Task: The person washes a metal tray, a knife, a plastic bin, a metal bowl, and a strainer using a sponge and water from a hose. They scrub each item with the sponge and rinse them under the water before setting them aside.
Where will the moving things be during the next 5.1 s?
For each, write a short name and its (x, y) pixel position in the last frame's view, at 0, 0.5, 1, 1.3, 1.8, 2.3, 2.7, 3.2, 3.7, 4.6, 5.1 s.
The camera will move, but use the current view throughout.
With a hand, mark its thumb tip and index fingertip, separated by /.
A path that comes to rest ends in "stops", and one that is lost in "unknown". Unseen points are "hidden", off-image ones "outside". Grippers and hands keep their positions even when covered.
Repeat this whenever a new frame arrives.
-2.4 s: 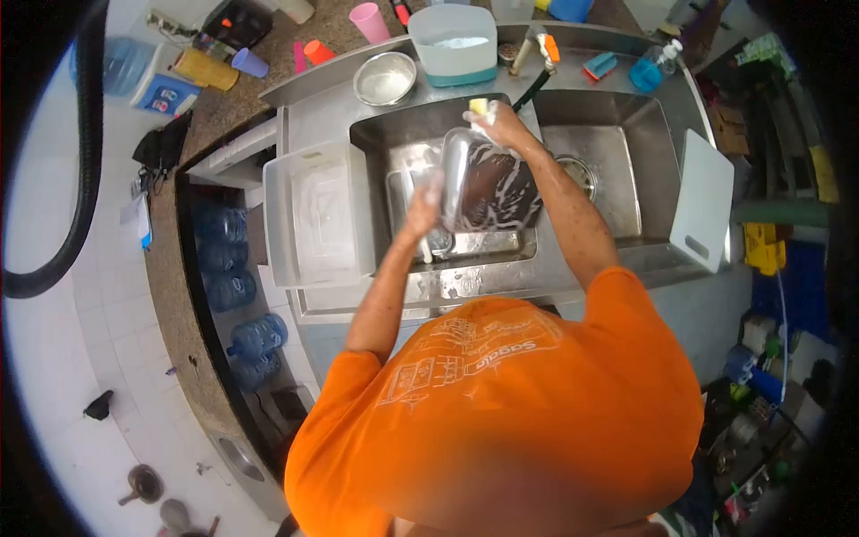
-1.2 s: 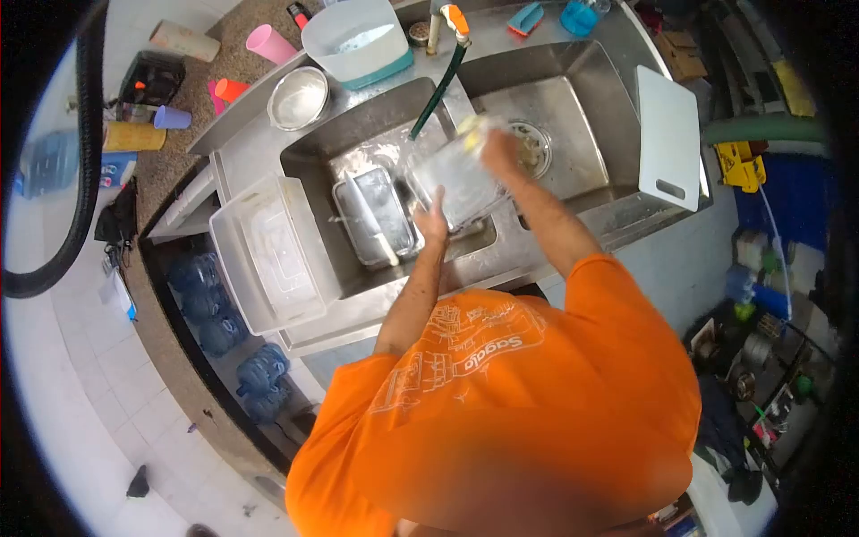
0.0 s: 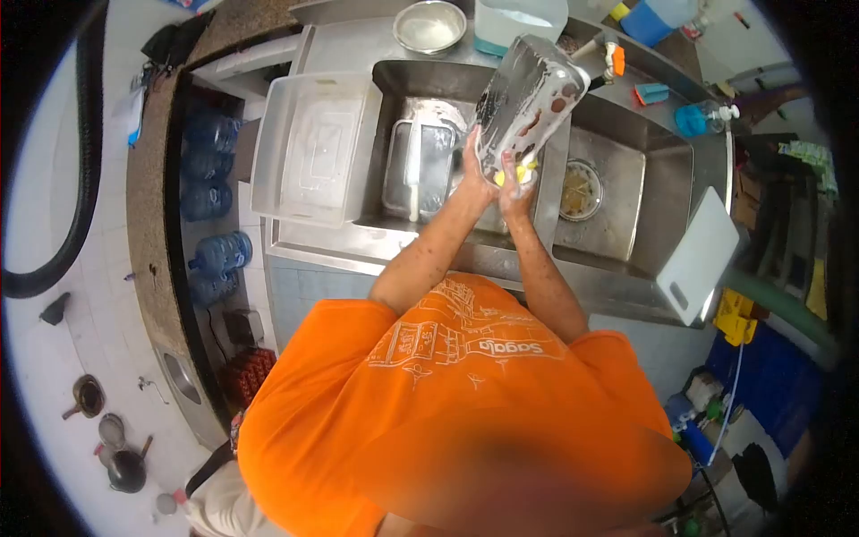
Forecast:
deep metal tray: (528, 105) (418, 155) (423, 165) stops
large translucent plastic bin: (315, 148) (315, 148) (315, 148) (333, 151) (463, 153) (419, 156) (425, 149) (425, 138) (440, 148) (447, 151) (453, 153)
yellow sponge cloth: (515, 175) (518, 222) (543, 119) (542, 113) (597, 53) (512, 13) stops
green hose: (560, 97) (560, 97) (560, 97) (558, 92) (556, 91) (556, 91) (556, 91) (553, 90) (547, 82) (547, 92) (553, 98)
left hand: (475, 125)/(507, 122) (445, 184)/(438, 173) (383, 157)/(360, 134) (342, 155)/(340, 155) (441, 178)/(441, 182) (420, 205)/(422, 201) (385, 144)/(359, 113) (360, 154)/(351, 130) (385, 161)/(376, 141) (383, 155)/(377, 134) (396, 148)/(390, 126)
right hand: (502, 154)/(508, 148) (499, 221)/(510, 226) (522, 111)/(525, 118) (524, 99)/(529, 109) (576, 61)/(578, 46) (481, 158)/(494, 148) (481, 187)/(479, 171) (500, 122)/(508, 113) (474, 110)/(491, 107) (478, 136)/(496, 131) (489, 154)/(508, 148)

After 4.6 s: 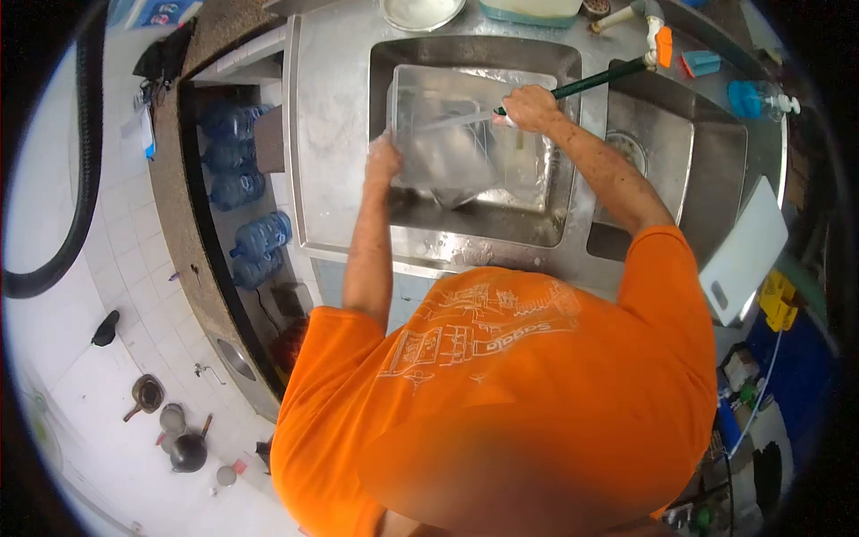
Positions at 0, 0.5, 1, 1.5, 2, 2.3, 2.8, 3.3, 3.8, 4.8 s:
large translucent plastic bin: (470, 132) (477, 135) (479, 133) (479, 131) (472, 125) (479, 118) (484, 127) (471, 147) (473, 153) (467, 156)
green hose: (572, 89) (581, 97) (590, 98) (590, 94) (593, 70) (600, 66) (605, 64) (602, 91) (596, 88) (633, 67)
left hand: (397, 149)/(388, 125) (410, 140)/(401, 115) (415, 137)/(412, 107) (419, 145)/(416, 116) (489, 150)/(478, 125) (489, 137)/(493, 122) (503, 147)/(499, 139) (433, 157)/(423, 142) (414, 194)/(422, 181) (417, 140)/(409, 149)
right hand: (499, 122)/(521, 112) (514, 142)/(536, 132) (531, 149)/(547, 136) (529, 144)/(544, 130) (526, 101)/(520, 86) (533, 99)/(524, 86) (530, 86)/(528, 68) (538, 121)/(543, 111) (529, 108)/(532, 101) (562, 104)/(564, 82)

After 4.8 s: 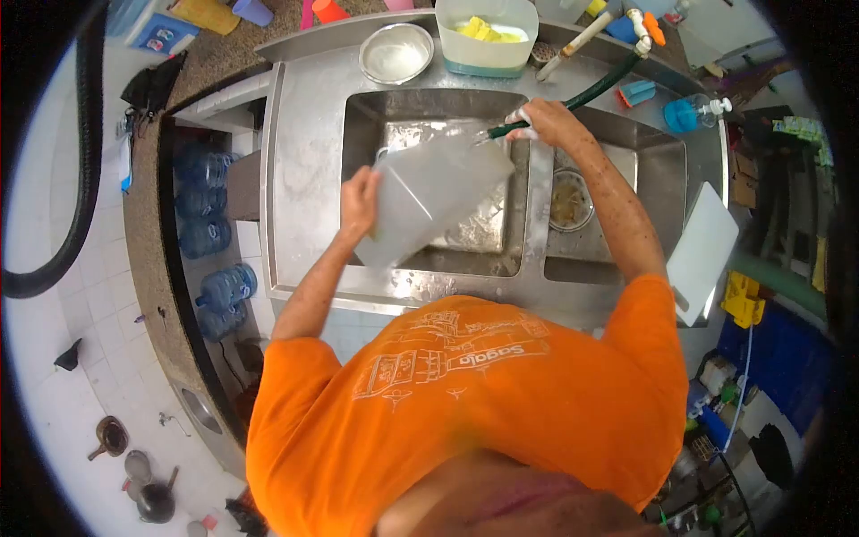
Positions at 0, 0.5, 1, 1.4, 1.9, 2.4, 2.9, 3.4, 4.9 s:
large translucent plastic bin: (432, 192) (420, 194) (434, 191) (438, 187) (421, 182) (413, 165) (422, 173) (392, 183) (331, 210)
green hose: (573, 103) (549, 124) (547, 113) (553, 118) (544, 127) (545, 135) (528, 127) stops
left hand: (389, 178)/(380, 187) (346, 189)/(359, 192) (383, 168)/(383, 183) (383, 171)/(384, 183) (348, 173)/(366, 180) (337, 178)/(358, 173) (349, 202)/(376, 204) (332, 195)/(350, 203) (287, 280)/(272, 264)
right hand: (512, 141)/(514, 123) (495, 160)/(506, 145) (488, 144)/(495, 131) (504, 148)/(514, 139) (483, 169)/(509, 149) (499, 176)/(514, 164) (485, 205)/(489, 203) (494, 157)/(482, 154) (468, 22)/(477, 18)

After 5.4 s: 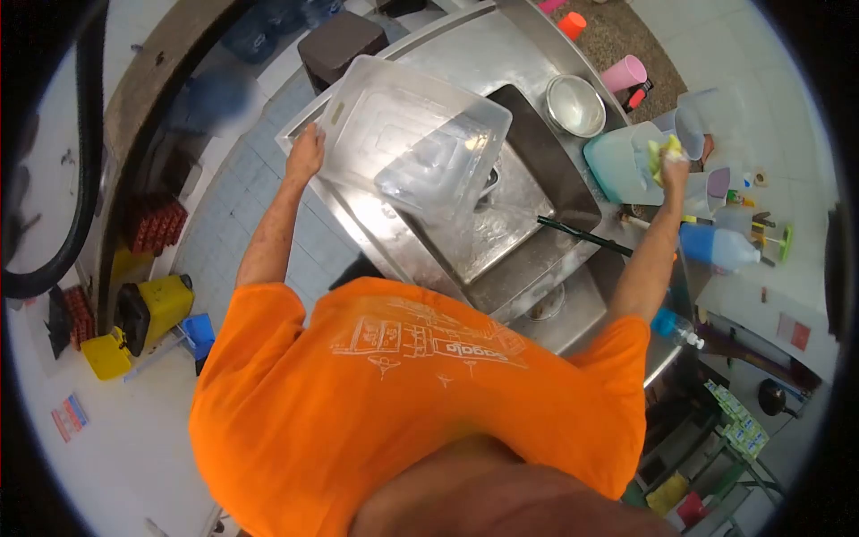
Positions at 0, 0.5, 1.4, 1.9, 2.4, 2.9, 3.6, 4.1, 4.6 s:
large translucent plastic bin: (413, 141) (393, 128) (377, 123) (393, 117) (391, 117) (387, 117) (390, 120) (387, 130) (387, 139)
yellow sponge cloth: (663, 157) (403, 121) (412, 133) (393, 92) (399, 93) (352, 134) (364, 157) (378, 187) (401, 215)
left hand: (320, 137)/(315, 123) (339, 85)/(335, 79) (336, 84)/(332, 88) (337, 85)/(330, 88) (336, 87)/(330, 86) (336, 82)/(334, 84) (338, 88)/(334, 84) stops
right hand: (657, 145)/(662, 145) (403, 115)/(411, 97) (406, 119)/(420, 121) (380, 103)/(391, 81) (391, 99)/(391, 90) (345, 137)/(344, 129) (355, 166)/(349, 155) (354, 178)/(366, 182) (387, 213)/(391, 201)

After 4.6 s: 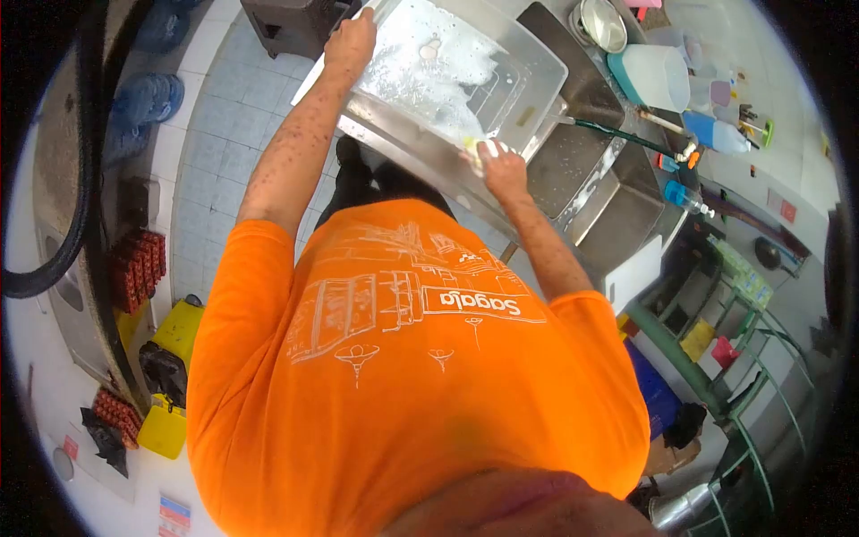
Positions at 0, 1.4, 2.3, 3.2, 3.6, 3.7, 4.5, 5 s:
large translucent plastic bin: (454, 74) (440, 64) (462, 53) stops
yellow sponge cloth: (478, 149) (438, 48) (492, 13) (423, 9) (432, 13) (416, 41) (500, 56) (561, 45)
left hand: (374, 26)/(366, 19) (391, 45)/(345, 27) (393, 28)/(390, 8) (409, 8)/(400, 17) (412, 8)/(403, 17) (409, 10)/(400, 18) (394, 26)/(391, 9) (408, 25)/(398, 3)
right hand: (478, 153)/(478, 139) (443, 69)/(423, 57) (490, 17)/(499, 19) (420, 32)/(420, 19) (431, 43)/(432, 26) (421, 65)/(418, 48) (488, 79)/(491, 64) (546, 42)/(555, 41)

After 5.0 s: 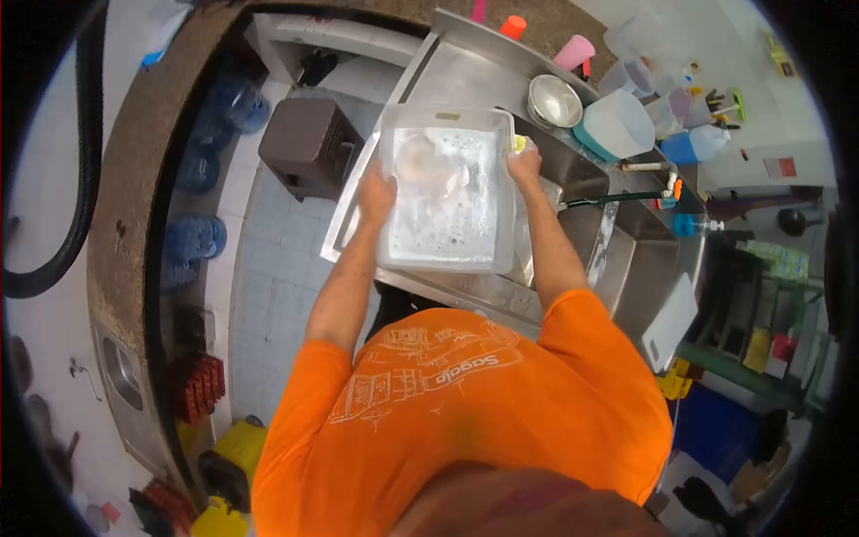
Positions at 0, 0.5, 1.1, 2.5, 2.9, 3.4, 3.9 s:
large translucent plastic bin: (446, 188) (491, 193) (567, 191) (471, 191) stops
yellow sponge cloth: (521, 145) (554, 160) (611, 222) (531, 116) (535, 130) (521, 110) (535, 142)
left hand: (391, 176)/(379, 158) (528, 212)/(531, 189) (555, 173)/(553, 172) (468, 186)/(452, 182) (459, 161)/(439, 162) (451, 163)/(430, 167) (452, 156)/(426, 152)
right hand: (507, 148)/(516, 143) (562, 143)/(560, 143) (624, 215)/(621, 212) (516, 130)/(523, 124) (531, 139)/(539, 130) (512, 122)/(519, 111) (531, 131)/(533, 124)

